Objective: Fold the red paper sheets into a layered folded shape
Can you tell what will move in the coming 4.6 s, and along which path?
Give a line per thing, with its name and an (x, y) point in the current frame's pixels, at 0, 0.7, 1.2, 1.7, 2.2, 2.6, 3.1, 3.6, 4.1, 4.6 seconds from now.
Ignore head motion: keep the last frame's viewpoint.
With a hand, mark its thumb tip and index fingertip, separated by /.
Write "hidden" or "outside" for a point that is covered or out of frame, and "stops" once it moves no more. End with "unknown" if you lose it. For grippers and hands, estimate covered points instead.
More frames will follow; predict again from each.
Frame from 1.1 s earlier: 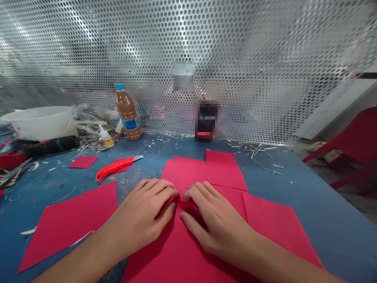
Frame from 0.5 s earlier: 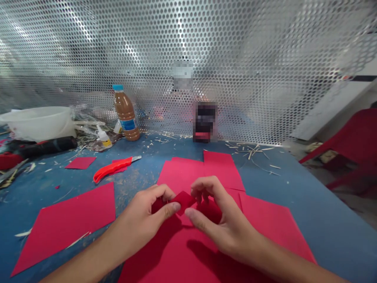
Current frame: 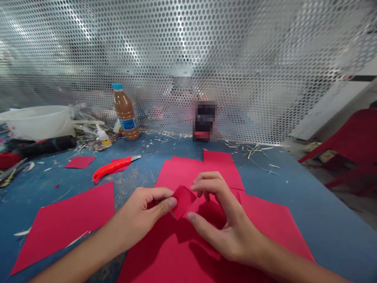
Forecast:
small folded red paper: (183, 200) (182, 200) (181, 202) (187, 212) (184, 204) (184, 203) (183, 202) (180, 214) (178, 222) (178, 210)
left hand: (179, 198)/(172, 215) (174, 197)/(176, 212) (175, 208)/(181, 197) (172, 209)/(178, 214) (177, 205)/(179, 205) (178, 204)/(179, 208) (169, 197)/(174, 203) (166, 218)/(177, 214) (176, 215)/(183, 216) (162, 202)/(172, 199)
right hand: (194, 210)/(191, 193) (191, 206)/(193, 197) (189, 195)/(193, 198) (188, 203)/(184, 212) (186, 204)/(186, 209) (188, 206)/(186, 207) (193, 202)/(190, 207) (196, 218)/(193, 231) (197, 225)/(187, 235) (198, 220)/(189, 224)

